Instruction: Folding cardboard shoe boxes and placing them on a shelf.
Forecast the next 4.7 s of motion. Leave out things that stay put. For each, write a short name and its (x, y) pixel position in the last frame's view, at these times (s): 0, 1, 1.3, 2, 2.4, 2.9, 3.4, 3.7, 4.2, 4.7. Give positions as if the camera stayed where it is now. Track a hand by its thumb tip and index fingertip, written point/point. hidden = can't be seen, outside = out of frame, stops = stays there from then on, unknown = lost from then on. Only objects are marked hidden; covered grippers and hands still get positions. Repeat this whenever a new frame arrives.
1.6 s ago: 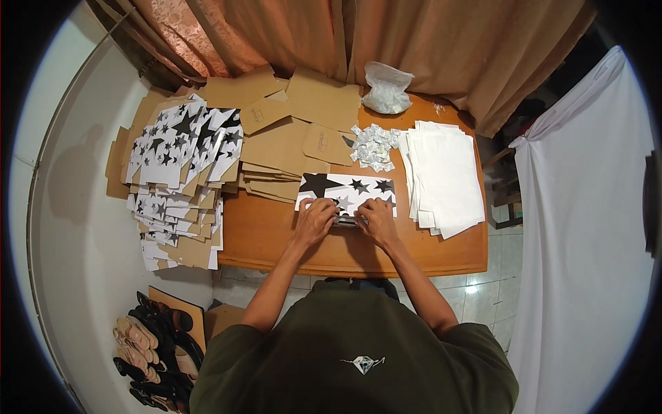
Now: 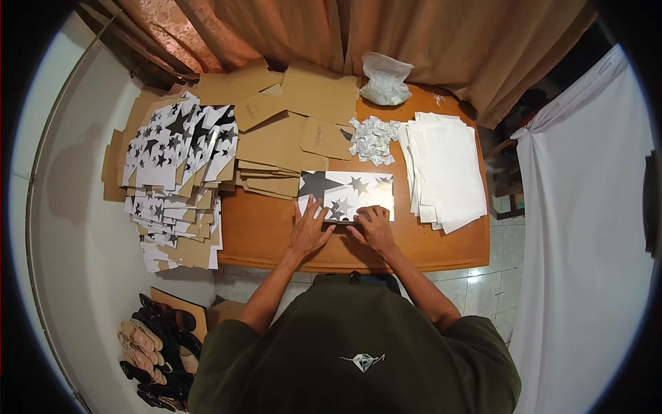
white shoe box with black stars: (346, 197) (345, 197) (346, 197) (345, 195) (346, 196) (338, 202) (344, 231) (328, 301) outside hidden
left hand: (331, 226)/(328, 209) (337, 225)/(340, 217) (338, 224)/(339, 218) (339, 223)/(340, 218) (351, 231)/(345, 211) (392, 227)/(355, 224) (372, 255)/(335, 260) (362, 317)/(329, 330) outside unknown
right hand: (351, 227)/(356, 220) (354, 230)/(349, 220) (355, 230)/(350, 221) (356, 224)/(352, 220) (370, 206)/(363, 193) (378, 187)/(368, 176) (386, 232)/(369, 199) (373, 283)/(351, 273) outside unknown

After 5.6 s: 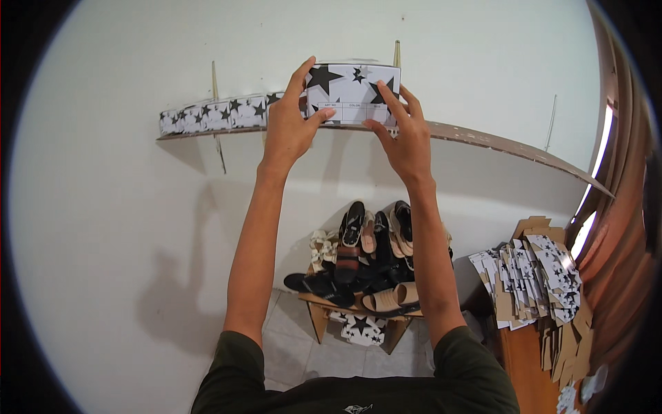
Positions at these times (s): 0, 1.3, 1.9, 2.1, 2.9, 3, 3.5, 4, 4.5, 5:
white shoe box with black stars: (353, 94) (353, 113) (349, 112) (350, 102) stops
left hand: (335, 113)/(314, 61) (337, 135)/(334, 117) (329, 133)/(329, 117) (332, 183)/(333, 164) (415, 319)/(418, 311) (432, 332)/(434, 324) (499, 355)/(501, 346) (528, 319)/(530, 311) (549, 284)/(551, 277) (538, 286)/(547, 286)
right hand: (368, 121)/(382, 81) (345, 136)/(351, 119) (343, 139)/(354, 122) (355, 173)/(367, 150) (430, 340)/(454, 330) (446, 355)/(469, 346) (509, 375)/(527, 368) (540, 328)/(552, 322) (556, 290)/(563, 284) (552, 299)/(551, 290)

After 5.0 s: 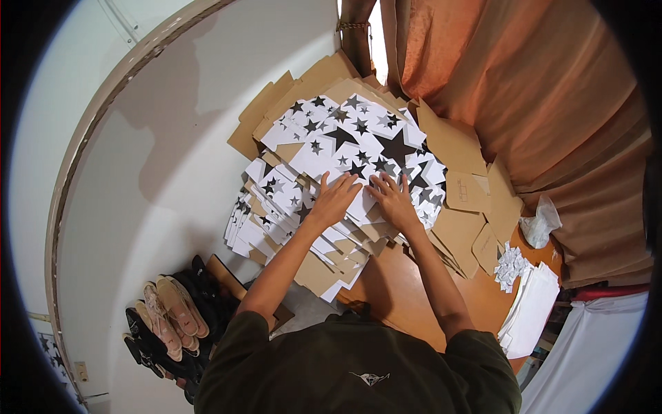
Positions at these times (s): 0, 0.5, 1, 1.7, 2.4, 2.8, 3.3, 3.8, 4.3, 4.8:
white shoe box with black stars: (350, 153) (351, 154) (343, 149) (450, 205) (512, 334) (518, 368) (515, 374) (496, 353) (470, 332) (477, 322)
left hand: (339, 198)/(358, 184) (349, 226)/(361, 198) (369, 208)/(367, 196) (421, 182)/(414, 154) (544, 321)/(547, 302) (536, 366)/(546, 334) (490, 366)/(515, 341) (470, 337)/(488, 310) (451, 321)/(464, 292) (461, 328)/(470, 298)
right hand: (382, 198)/(369, 185) (377, 211)/(367, 198) (392, 200)/(387, 188) (473, 221)/(527, 202) (471, 364)/(509, 327) (510, 373)/(523, 360) (543, 376)/(549, 363) (538, 348)/(537, 339) (496, 323)/(501, 315) (488, 306)/(502, 301)

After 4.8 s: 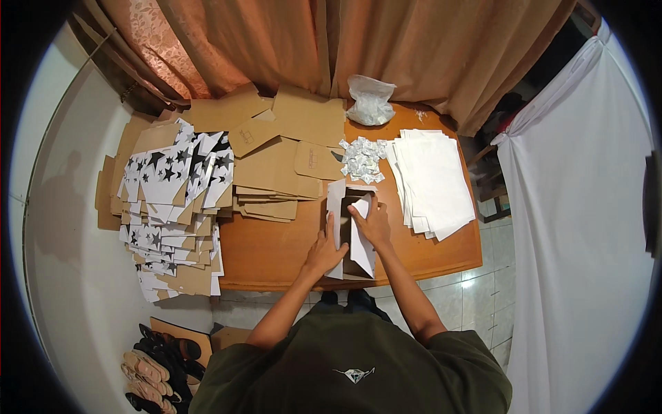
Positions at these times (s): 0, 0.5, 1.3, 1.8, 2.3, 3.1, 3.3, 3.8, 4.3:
left hand: (343, 246)/(327, 213) (345, 234)/(330, 215) (349, 240)/(330, 217) (349, 238)/(331, 215) (351, 239)/(332, 218) (352, 237)/(332, 214) (355, 238)/(336, 215) (350, 228)/(335, 210) (355, 209)/(359, 199)
right hand: (350, 208)/(374, 193) (353, 215)/(370, 193) (351, 210)/(376, 171) (362, 211)/(376, 194) (355, 268)/(359, 263) (359, 253)/(363, 251) (360, 253)/(372, 243) (357, 252)/(382, 235) (358, 250)/(384, 230)

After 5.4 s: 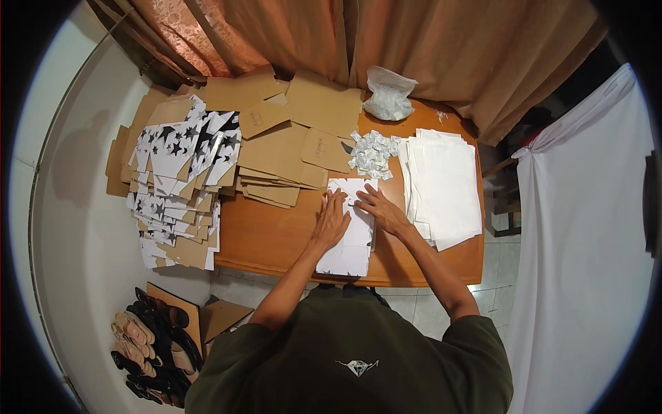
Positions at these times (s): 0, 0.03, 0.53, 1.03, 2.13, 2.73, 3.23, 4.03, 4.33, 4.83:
white shoe box with black stars: (348, 227) (347, 227) (352, 227) (344, 226) (369, 190) (362, 216) (363, 218) (362, 210) stops
left hand: (348, 214)/(343, 195) (348, 214)/(343, 195) (359, 220)/(349, 198) (373, 232)/(342, 198) (300, 196)/(312, 187) (303, 232)/(306, 209) (304, 214)/(321, 194) (319, 175)/(317, 179) (323, 179)/(319, 183) (310, 210)/(314, 203)
right hand: (369, 210)/(357, 202) (370, 210)/(357, 202) (363, 220)/(357, 205) (371, 226)/(376, 220) (374, 211)/(365, 190) (359, 251)/(350, 225) (391, 241)/(400, 210) (405, 183)/(408, 185) (402, 189)/(404, 194) (409, 225)/(407, 217)

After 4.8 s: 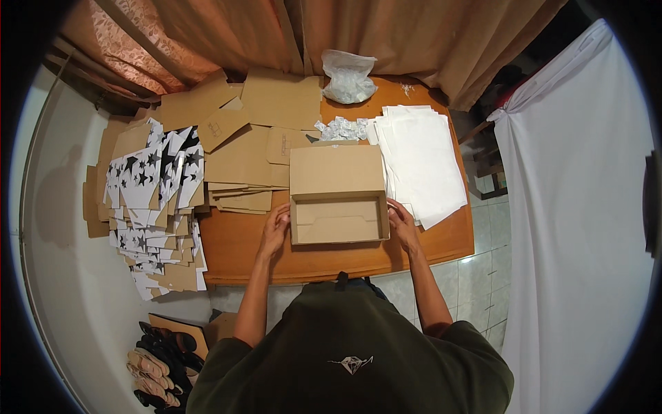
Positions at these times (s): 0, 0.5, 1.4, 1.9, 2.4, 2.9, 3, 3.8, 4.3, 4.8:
white shoe box with black stars: (338, 205) (336, 205) (338, 204) (338, 204) (338, 206) (339, 214) (338, 220) (337, 215) stops
left hand: (285, 213)/(287, 204) (297, 220)/(292, 206) (306, 231)/(292, 207) (295, 190)/(289, 174) (308, 160)/(305, 140) (304, 189)/(303, 181) (303, 202)/(303, 195) (320, 240)/(328, 232) (318, 239)/(329, 230) (330, 240)/(332, 232)
right hand: (389, 208)/(386, 199) (381, 215)/(384, 200) (369, 232)/(387, 199) (374, 196)/(388, 170) (366, 154)/(375, 136) (373, 193)/(380, 174) (361, 214)/(368, 190) (354, 241)/(352, 233) (355, 238)/(352, 234) (349, 245)/(344, 237)

